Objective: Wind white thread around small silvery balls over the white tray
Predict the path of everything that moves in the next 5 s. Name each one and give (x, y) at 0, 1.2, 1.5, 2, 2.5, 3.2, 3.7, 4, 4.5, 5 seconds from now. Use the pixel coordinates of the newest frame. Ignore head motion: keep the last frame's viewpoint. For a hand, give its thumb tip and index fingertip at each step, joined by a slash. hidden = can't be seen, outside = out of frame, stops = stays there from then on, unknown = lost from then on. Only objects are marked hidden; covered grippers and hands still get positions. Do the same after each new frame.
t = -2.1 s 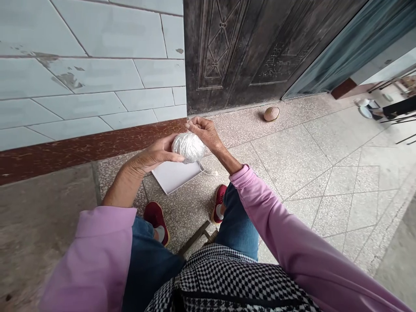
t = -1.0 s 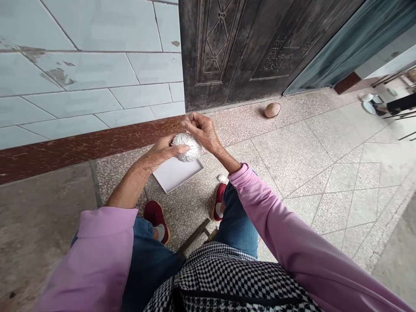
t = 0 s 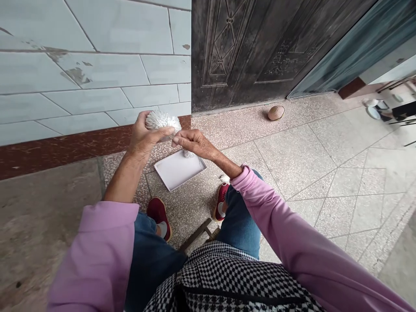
large ball of white thread: (163, 125) (191, 140) (173, 124) (168, 128) (189, 147) (166, 121) (179, 136) (186, 145) (160, 119) (172, 131)
left hand: (178, 128)/(155, 116) (193, 144)/(191, 132) (178, 126)/(177, 110) (182, 136)/(165, 121) (192, 151)/(195, 139) (164, 118)/(166, 108) unknown
right hand: (159, 136)/(175, 147) (178, 114)/(200, 125) (176, 123)/(189, 132) (160, 133)/(178, 146) (177, 115)/(195, 130) (178, 131)/(184, 139) (171, 122)/(184, 135) (175, 118)/(195, 130) (166, 136)/(183, 143) (169, 125)/(190, 137)

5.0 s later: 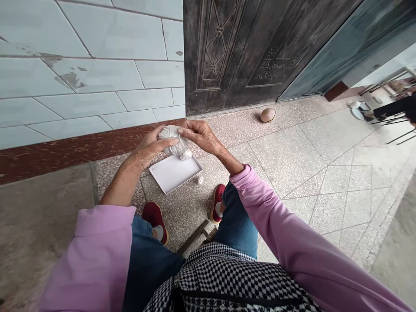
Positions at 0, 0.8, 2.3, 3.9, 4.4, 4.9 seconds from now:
large ball of white thread: (167, 133) (185, 151) (175, 140) (185, 159) (159, 131) (164, 134)
right hand: (164, 127)/(185, 138) (171, 114)/(191, 130) (164, 124)/(182, 137) (161, 132)/(183, 142) (166, 144)/(177, 150) (161, 131)/(175, 143)

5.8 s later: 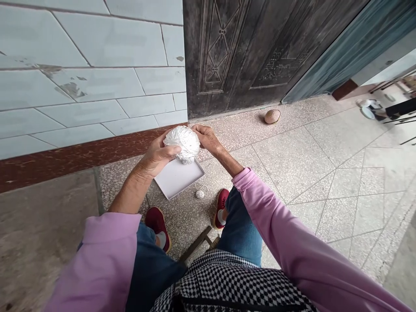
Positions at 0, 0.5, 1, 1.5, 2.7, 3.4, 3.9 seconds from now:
large ball of white thread: (182, 143) (161, 132) (182, 150) (174, 137) (181, 153) (157, 133) (181, 150)
left hand: (182, 148)/(182, 133) (172, 133)/(152, 122) (183, 153)/(180, 136) (172, 139)/(172, 128) (180, 159)/(181, 141) (171, 134)/(148, 123) (182, 150)/(180, 141)
right hand: (181, 128)/(193, 136) (160, 153)/(174, 160) (172, 122)/(194, 135) (175, 132)/(186, 140) (168, 122)/(189, 138) (160, 148)/(173, 157) (174, 121)/(191, 137)

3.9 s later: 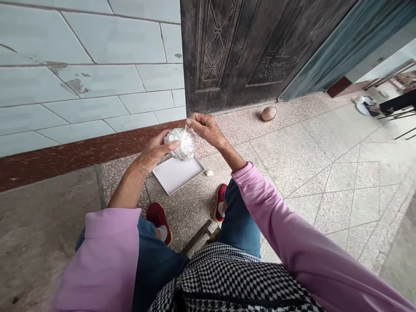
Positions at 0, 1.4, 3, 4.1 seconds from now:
large ball of white thread: (180, 143) hidden (182, 143) (157, 126)
right hand: (173, 114)/(189, 131) (171, 116)/(189, 131) (174, 119)/(191, 130) (171, 144)/(179, 147)

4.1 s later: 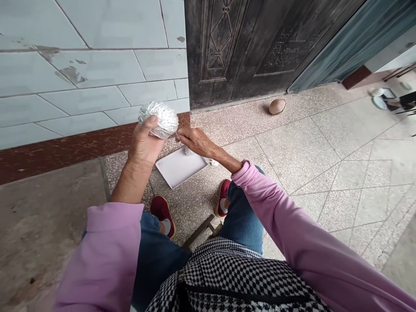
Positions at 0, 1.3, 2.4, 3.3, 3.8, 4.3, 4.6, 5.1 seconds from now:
large ball of white thread: (159, 120) hidden (165, 129) (176, 128) (156, 120) (183, 141) (187, 147) (169, 122)
right hand: (174, 138)/(182, 142) (173, 111)/(188, 128) (164, 125)/(179, 138) (172, 115)/(189, 125) (167, 143)/(176, 151) (174, 112)/(193, 129) (168, 119)/(193, 131) (179, 125)/(187, 132)

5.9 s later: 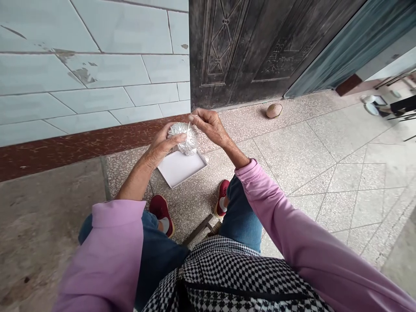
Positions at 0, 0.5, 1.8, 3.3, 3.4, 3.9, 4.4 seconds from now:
large ball of white thread: (181, 132) (187, 139) (185, 140) (165, 126) (172, 132) (182, 141) (166, 121)
right hand: (175, 111)/(192, 126) (177, 112)/(196, 126) (172, 112)/(193, 127) (166, 144)/(176, 151) (163, 131)/(180, 138) (173, 111)/(193, 128) (168, 128)/(179, 133)

